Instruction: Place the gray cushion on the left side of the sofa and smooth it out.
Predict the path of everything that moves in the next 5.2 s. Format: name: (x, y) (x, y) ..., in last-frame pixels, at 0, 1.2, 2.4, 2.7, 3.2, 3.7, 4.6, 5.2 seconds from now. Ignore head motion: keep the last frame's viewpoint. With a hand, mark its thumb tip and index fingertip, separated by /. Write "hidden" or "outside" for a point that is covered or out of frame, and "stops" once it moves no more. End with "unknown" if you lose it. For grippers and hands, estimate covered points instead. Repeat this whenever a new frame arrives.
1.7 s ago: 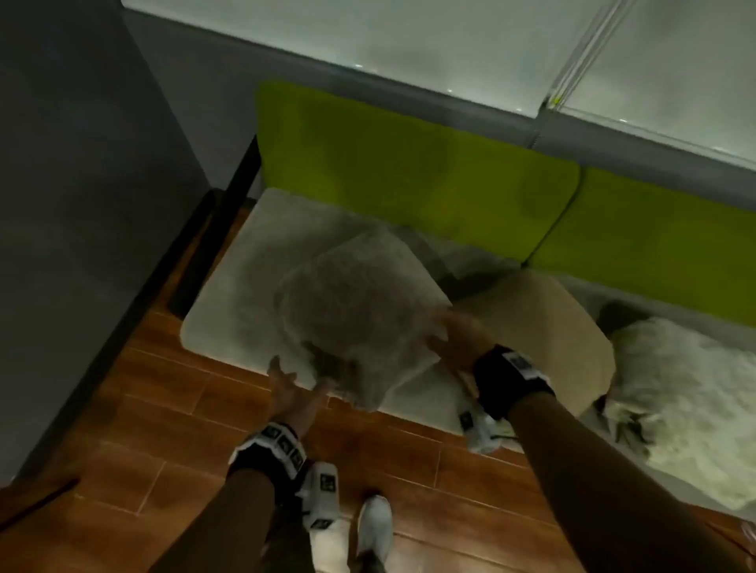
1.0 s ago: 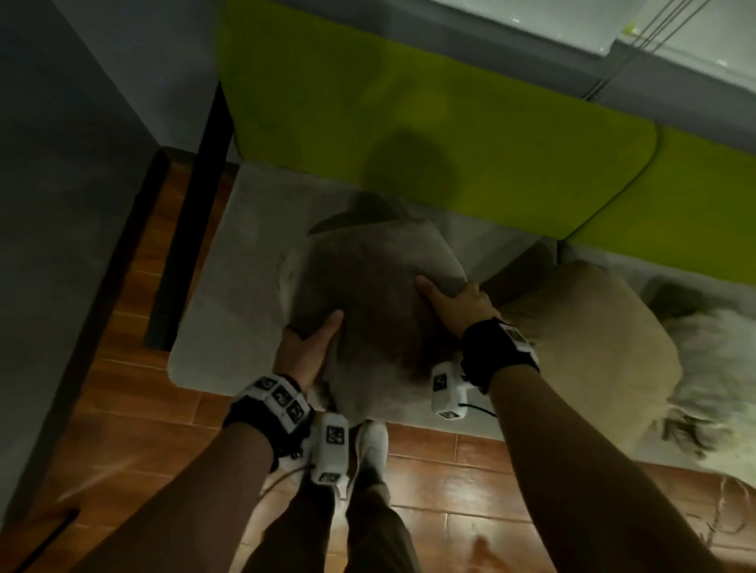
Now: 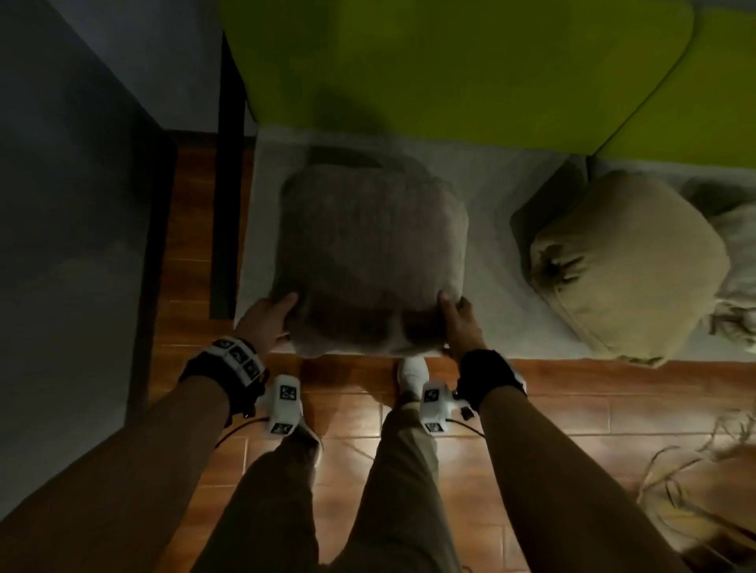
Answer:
gray cushion: (371, 260) (392, 250) (394, 262) (383, 263) (391, 273) (396, 272) (385, 268) (382, 277)
left hand: (297, 291)/(295, 299) (316, 310)/(328, 295) (322, 322)/(321, 296) (237, 342)/(222, 335) (267, 343)/(258, 335) (274, 336)/(263, 327) (357, 339)/(347, 271) (296, 352)/(271, 361)
right hand: (441, 288)/(454, 291) (464, 313)/(452, 307) (490, 308)/(478, 303) (494, 309)/(511, 303) (502, 331)/(509, 326) (491, 347)/(510, 338) (464, 333)/(460, 329) (486, 366)/(491, 365)

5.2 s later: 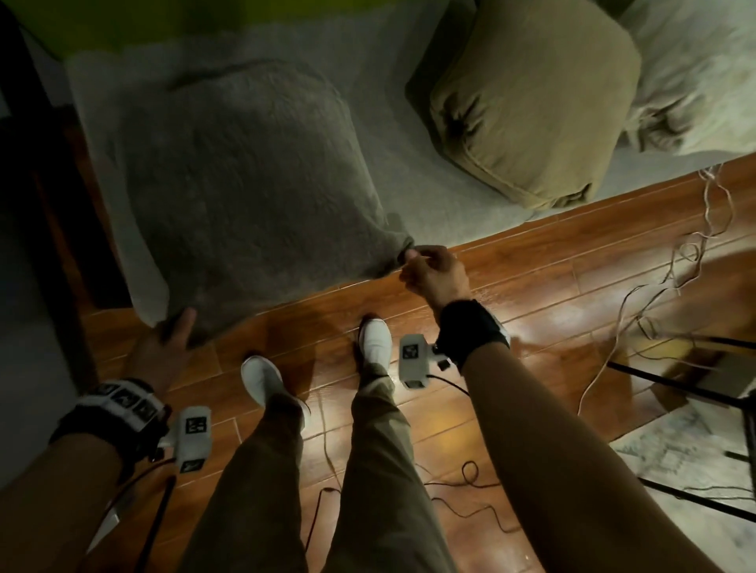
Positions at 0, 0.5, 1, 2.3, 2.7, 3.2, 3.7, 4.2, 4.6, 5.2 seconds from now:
gray cushion: (254, 189) (256, 193) (254, 191) (265, 193) (250, 184) (232, 119) (254, 124) (247, 124) (244, 125) (221, 126)
left hand: (192, 307)/(179, 328) (145, 326)/(140, 327) (158, 356)/(149, 353) (298, 246)/(260, 186) (243, 227)/(162, 161) (196, 163)/(100, 129) (267, 221)/(217, 149) (175, 217)/(145, 200) (166, 266)/(176, 266) (211, 184)/(158, 146)
right hand: (408, 253)/(417, 252) (428, 263)/(425, 259) (411, 276)/(416, 260) (320, 249)/(331, 205) (332, 211)/(379, 172) (333, 143)/(372, 119) (307, 184)/(328, 133) (398, 202)/(398, 195) (416, 204)/(411, 194) (249, 141)/(233, 86)

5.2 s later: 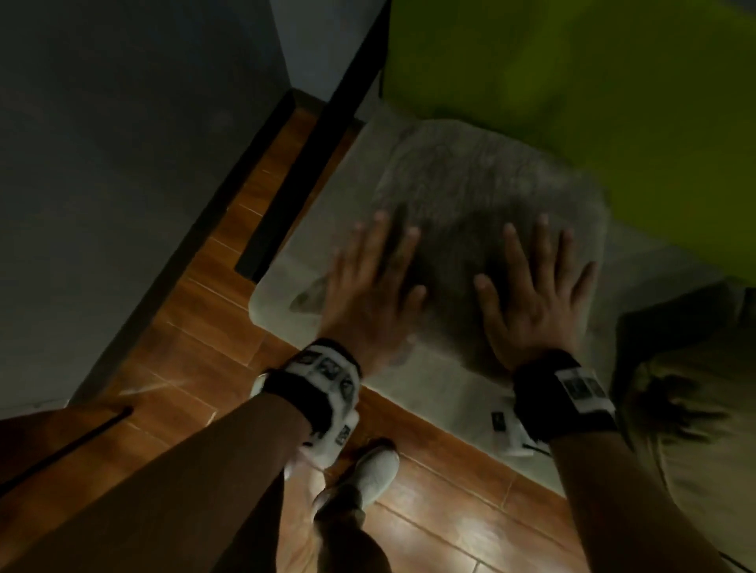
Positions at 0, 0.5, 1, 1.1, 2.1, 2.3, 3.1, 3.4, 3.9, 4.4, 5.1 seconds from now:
gray cushion: (472, 254) (467, 258) (474, 249) (490, 247) (471, 258) (463, 253) (502, 260) (473, 258) (490, 239) (486, 261) (470, 263)
left hand: (420, 287)/(412, 229) (397, 293)/(386, 254) (431, 235)/(418, 176) (481, 253)/(481, 194) (427, 258)/(423, 210) (336, 259)/(328, 253) (505, 231)/(513, 169) (452, 248)/(465, 197) (461, 170)/(465, 155) (488, 211)/(496, 178) (397, 152)/(388, 151)
right hand: (481, 280)/(509, 231) (457, 304)/(481, 262) (481, 301)/(492, 256) (502, 282)/(507, 236) (560, 333)/(545, 344) (563, 328)/(546, 331) (538, 250)/(542, 199) (520, 268)/(535, 223) (617, 234)/(609, 218) (550, 232)/(551, 211) (583, 233)/(570, 215)

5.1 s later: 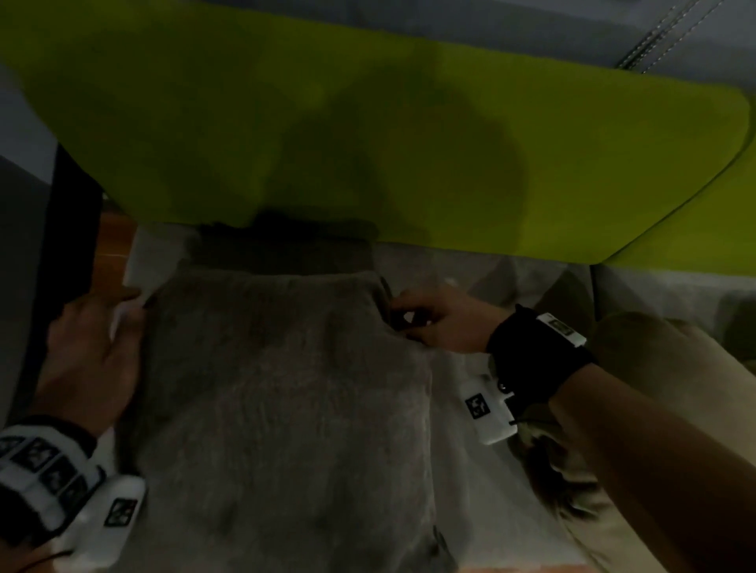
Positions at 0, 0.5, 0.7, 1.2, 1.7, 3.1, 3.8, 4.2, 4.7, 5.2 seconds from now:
gray cushion: (283, 425) (292, 447) (281, 453) (272, 493) (277, 485) (301, 505) (298, 426) (305, 397) (288, 369) (309, 375)
left hand: (138, 325)/(141, 312) (162, 339)/(172, 341) (168, 354)/(174, 362) (136, 405)/(179, 380) (103, 315)/(124, 334) (117, 430)/(128, 440) (253, 468)/(256, 345) (284, 441)/(287, 350) (235, 352)/(245, 284) (175, 230)/(180, 235)
right hand: (395, 331)/(373, 316) (427, 345)/(398, 356) (419, 371)/(397, 380) (508, 304)/(509, 323) (513, 326)/(518, 335) (509, 340)/(505, 334) (367, 428)/(349, 360) (372, 393)/(378, 338) (357, 331)/(356, 278) (444, 240)/(454, 246)

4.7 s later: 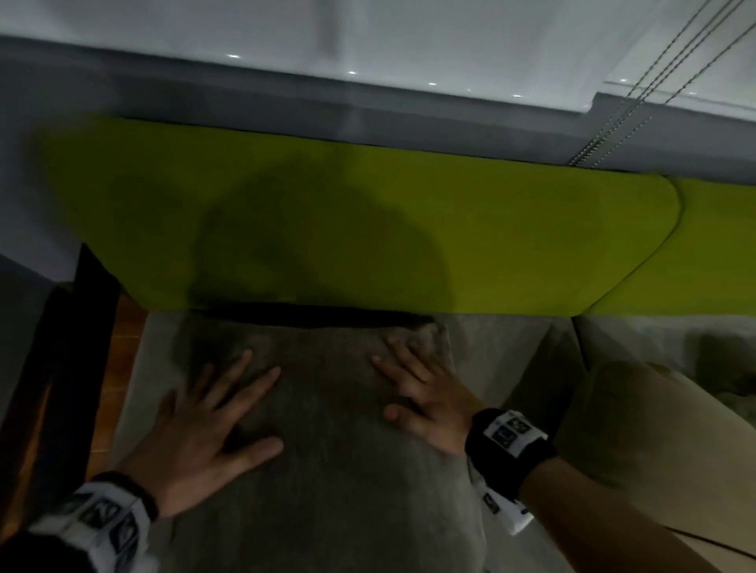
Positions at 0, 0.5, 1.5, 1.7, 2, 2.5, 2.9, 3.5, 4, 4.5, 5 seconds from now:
gray cushion: (325, 455) (337, 457) (332, 503) (330, 506) (329, 519) (324, 519) (317, 513) (327, 481) (326, 487) (311, 489) (320, 488)
left hand: (277, 444)/(275, 371) (197, 321)/(198, 323) (195, 381)/(178, 366) (185, 362)/(185, 366) (182, 374)/(161, 369) (167, 362)/(156, 351) (265, 428)/(263, 346) (283, 424)/(279, 364) (294, 401)/(301, 353) unknown
right hand: (387, 408)/(377, 354) (452, 311)/(455, 312) (472, 330)/(468, 321) (475, 333)/(470, 322) (481, 341)/(479, 331) (473, 331)/(476, 324) (395, 424)/(378, 367) (419, 399)/(415, 357) (374, 388)/(362, 345) (456, 328)/(445, 338) (462, 322)/(461, 326)

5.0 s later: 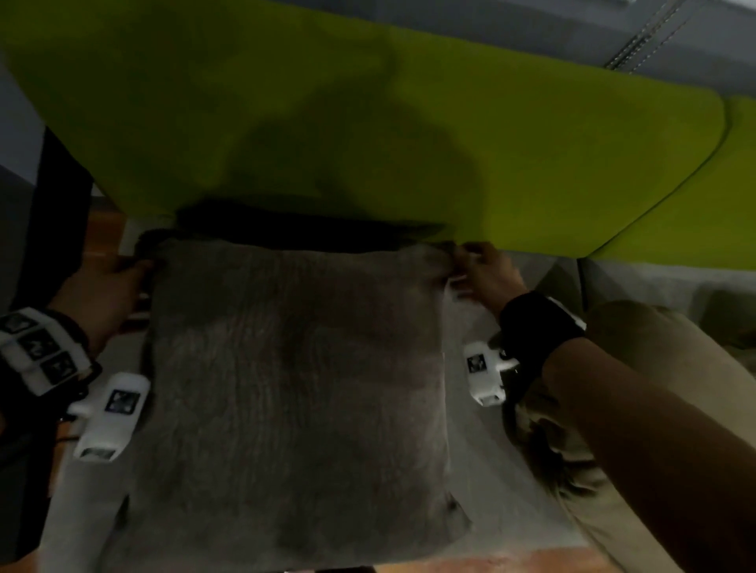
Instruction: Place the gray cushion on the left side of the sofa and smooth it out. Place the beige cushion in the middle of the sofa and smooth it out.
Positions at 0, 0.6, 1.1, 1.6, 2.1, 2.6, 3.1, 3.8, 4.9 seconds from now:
gray cushion: (295, 396) (290, 400) (282, 422) (299, 421) (293, 443) (280, 435) (230, 322) (161, 165) (189, 211)
left hand: (162, 263)/(171, 274) (158, 314)/(167, 328) (243, 495)/(229, 411) (115, 533)/(125, 519) (99, 543)/(100, 519) (151, 331)/(171, 341) (50, 244)/(89, 244) outside (384, 423)/(400, 404)
right hand: (455, 247)/(455, 253) (447, 321)/(440, 331) (330, 511)/(348, 437) (447, 525)/(449, 485) (471, 528)/(460, 522) (424, 361)/(459, 339) (408, 328)/(421, 287) (299, 232)/(363, 185) (651, 507)/(655, 485)

